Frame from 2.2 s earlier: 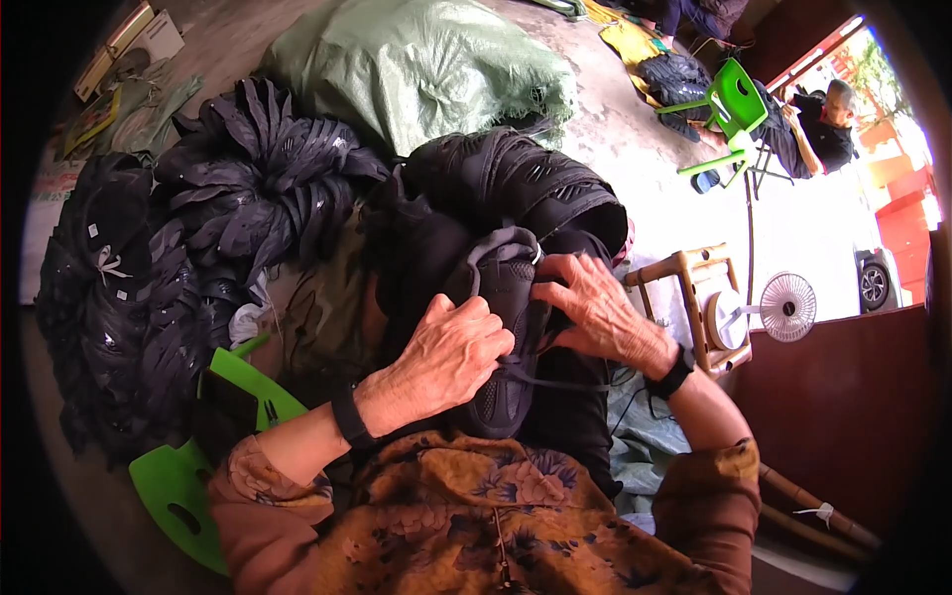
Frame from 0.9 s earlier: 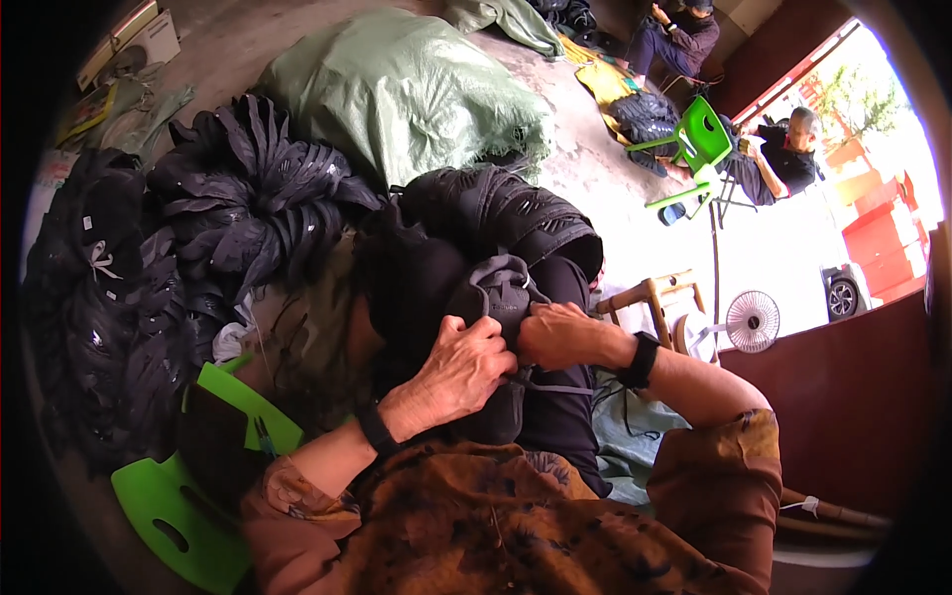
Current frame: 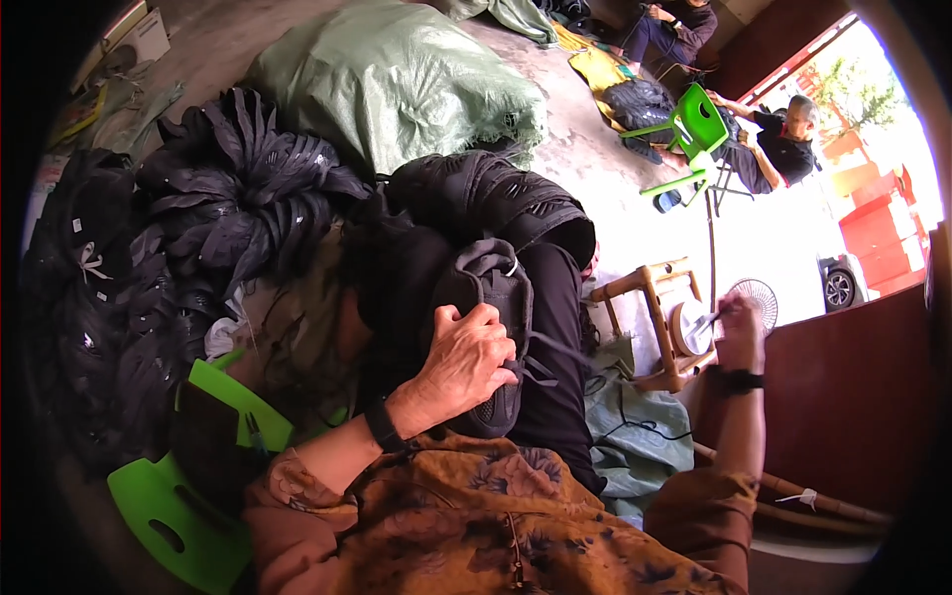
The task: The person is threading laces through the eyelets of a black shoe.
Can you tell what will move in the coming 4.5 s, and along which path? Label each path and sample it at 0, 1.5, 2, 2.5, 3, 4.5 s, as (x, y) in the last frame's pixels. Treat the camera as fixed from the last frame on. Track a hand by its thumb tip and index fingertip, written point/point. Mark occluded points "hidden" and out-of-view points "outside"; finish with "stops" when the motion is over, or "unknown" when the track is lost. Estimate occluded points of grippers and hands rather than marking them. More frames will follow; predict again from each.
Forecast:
dark grey shoelace: (558, 347) (512, 333) (498, 326) (547, 326) (554, 333) (603, 356)
left hand: (513, 381)/(506, 362) (459, 350)/(450, 344) (511, 302)/(496, 313) (484, 368)/(478, 344) (481, 365)/(485, 353) (540, 365)/(571, 321)
right hand: (742, 300)/(736, 299) (527, 330)/(517, 328) (490, 334)/(480, 336) (783, 232)/(781, 217) (849, 238)/(845, 229) unknown

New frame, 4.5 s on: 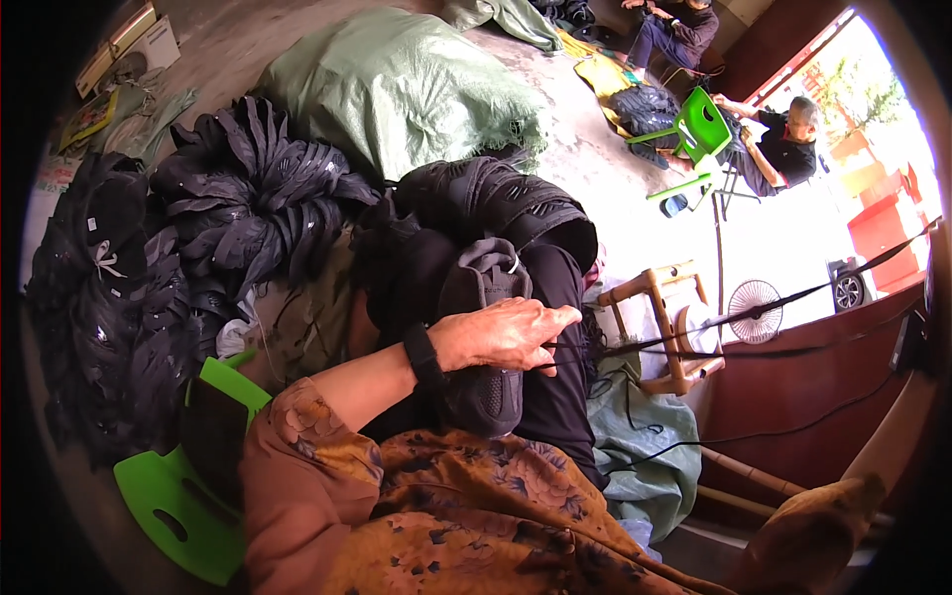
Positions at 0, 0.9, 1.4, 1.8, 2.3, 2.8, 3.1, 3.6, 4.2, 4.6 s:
dark grey shoelace: (602, 353) (495, 335) (469, 347) (492, 351) (498, 352) (496, 357) (506, 358) (533, 355) (544, 348) (556, 338)
left hand: (541, 361)/(570, 319) (300, 178)/(318, 162) (106, 315)/(108, 301) (140, 334)/(141, 322) (466, 358)/(467, 344) (462, 339)/(459, 337) (473, 346)/(474, 346) (472, 342)/(469, 339) (499, 362)/(495, 332) (500, 354)/(504, 343)

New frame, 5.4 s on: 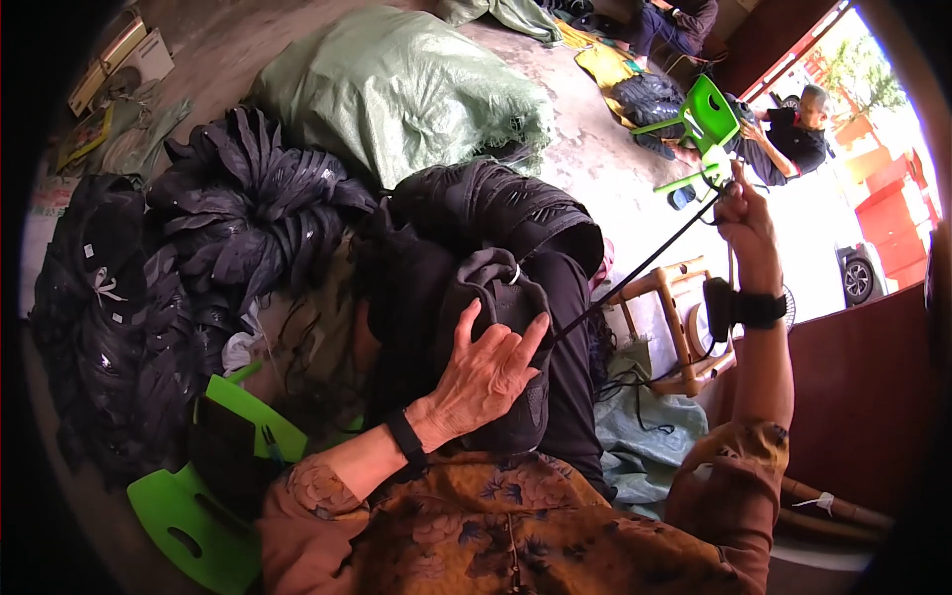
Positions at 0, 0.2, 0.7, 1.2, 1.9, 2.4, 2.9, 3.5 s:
black shoe: (497, 350) (495, 351) (484, 357) (477, 359) (481, 354) (486, 366) (485, 353) (485, 353)
dark grey shoelace: (580, 318) (581, 313) (535, 336) (512, 332) (545, 336) (591, 340) (502, 346) (508, 359)
left hand: (527, 371)/(548, 321) (502, 361)/(526, 324) (474, 345)/(468, 335) (515, 330)/(503, 335) (472, 352)/(477, 343) (547, 330)/(562, 299) (210, 254)/(215, 236) (159, 341)/(157, 326)
right hand: (733, 177)/(724, 165) (700, 232)/(690, 229) (576, 323)/(569, 322) (506, 339)/(496, 339) (883, 263)/(886, 251) unknown

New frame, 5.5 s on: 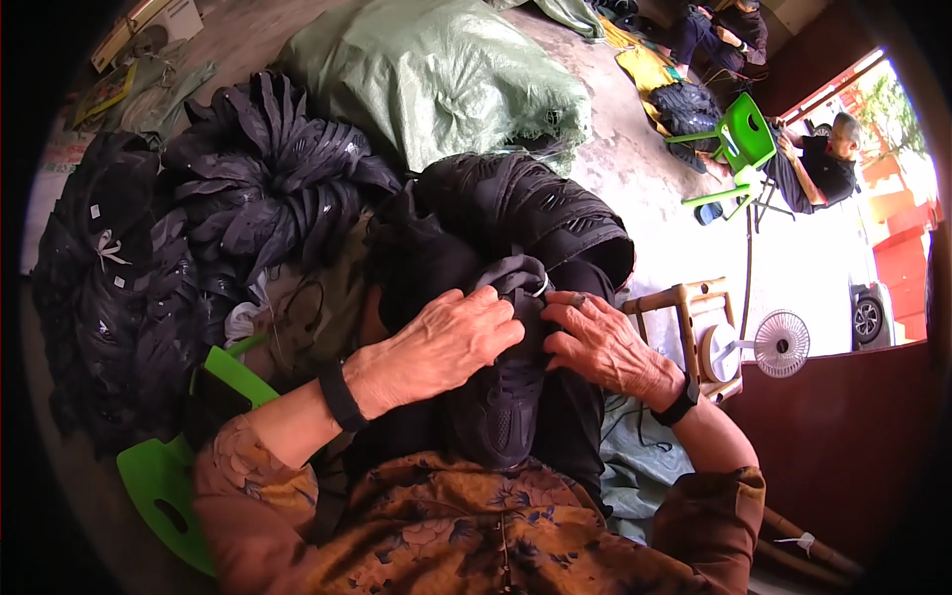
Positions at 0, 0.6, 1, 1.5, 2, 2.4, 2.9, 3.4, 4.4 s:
dark grey shoelace: (518, 378) (574, 343) (590, 337) (565, 354) (572, 349) (561, 341) (520, 341) (573, 347) (563, 323)
left hand: (491, 362)/(492, 348) (518, 391)/(513, 372) (510, 397)/(505, 373) (527, 399)/(515, 383) (542, 360)/(519, 355) (488, 353)/(476, 348) (529, 331)/(520, 337) (484, 363)/(506, 341) (488, 319)/(517, 277)
right hand: (554, 369)/(553, 348) (738, 228)/(720, 232) (825, 320)/(820, 312) (584, 342)/(573, 347) (623, 321)/(610, 323) (637, 329)/(632, 327) (511, 348)/(496, 348) (902, 295)/(904, 277) (572, 368)/(569, 363)

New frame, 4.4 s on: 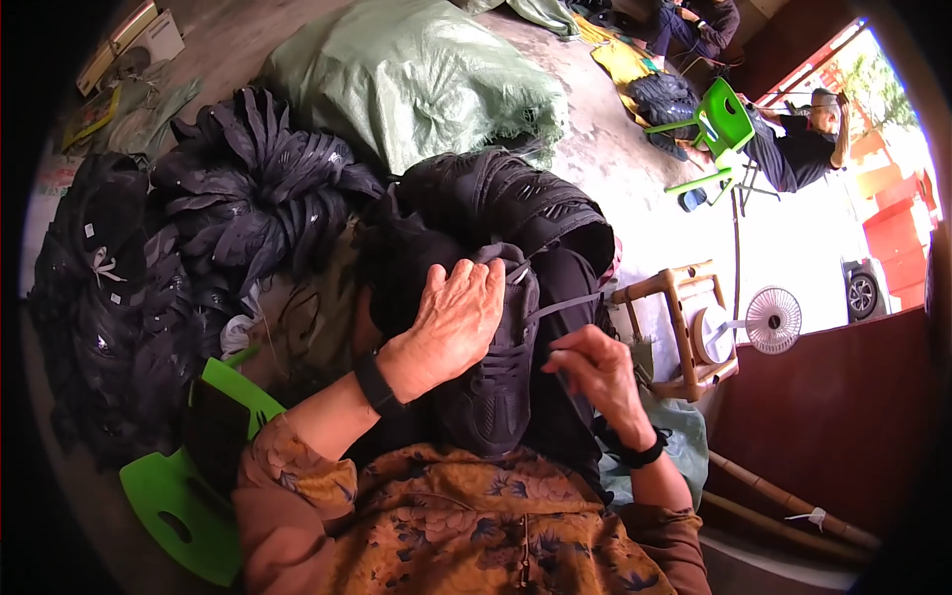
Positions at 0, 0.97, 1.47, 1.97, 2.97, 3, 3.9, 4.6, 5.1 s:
dark grey shoelace: (547, 309) (547, 319) (535, 314) (539, 254) (440, 308) (442, 306) (499, 328) (487, 327) (422, 333)
left hand: (475, 310)/(499, 267) (501, 287)/(513, 278) (512, 286)/(514, 283) (511, 282)/(512, 268) (221, 239)/(238, 214) (197, 241)/(209, 216) (433, 275)/(451, 262) (403, 286)/(412, 283) (55, 323)/(52, 293)
right hand: (560, 353)/(557, 349) (521, 347)/(528, 343) (494, 346)/(515, 350) (672, 108)/(684, 66) (554, 337)/(539, 331) (558, 342)/(542, 335) (532, 340)/(527, 334) (543, 288)/(531, 272) (514, 297)/(519, 281)

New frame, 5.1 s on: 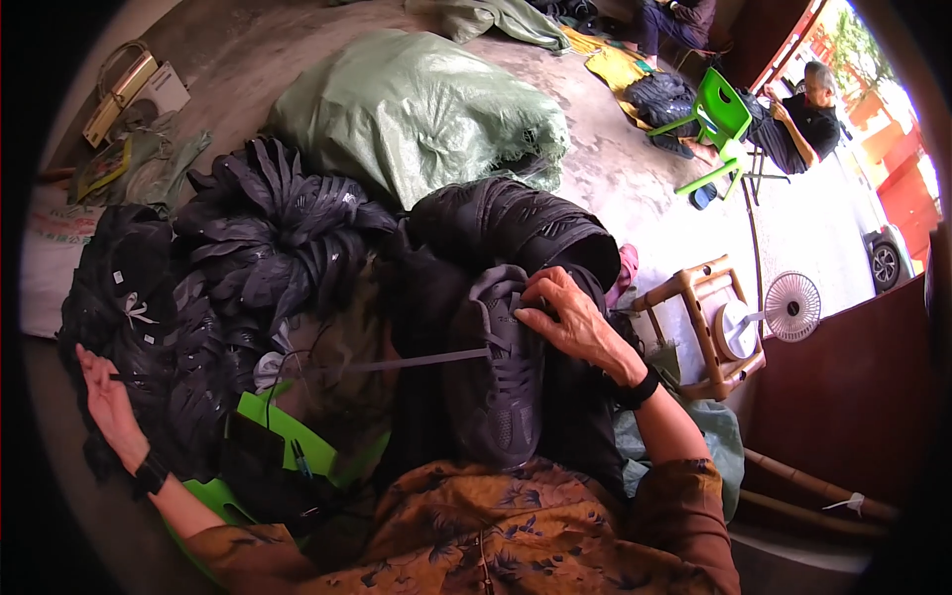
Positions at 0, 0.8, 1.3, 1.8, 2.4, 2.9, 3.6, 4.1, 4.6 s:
dark grey shoelace: (446, 357) (515, 367) (518, 370) (528, 364) (521, 356) (575, 348) (516, 352) (525, 362) (520, 360)
left hand: (92, 359)/(87, 333) (494, 347)/(496, 342) (504, 351)/(502, 354) (515, 355)/(523, 325) (511, 358)/(510, 326) (457, 349)/(453, 311) (395, 336)/(399, 328) (271, 314)/(277, 300) (198, 331)/(201, 320)
right hand: (521, 316)/(526, 300) (518, 306)/(525, 300) (520, 312)/(525, 306) (530, 305)/(531, 300) (534, 351)/(553, 340) (796, 337)/(795, 347) (624, 321)/(610, 329) (741, 323)/(735, 316) (756, 331)/(754, 331)

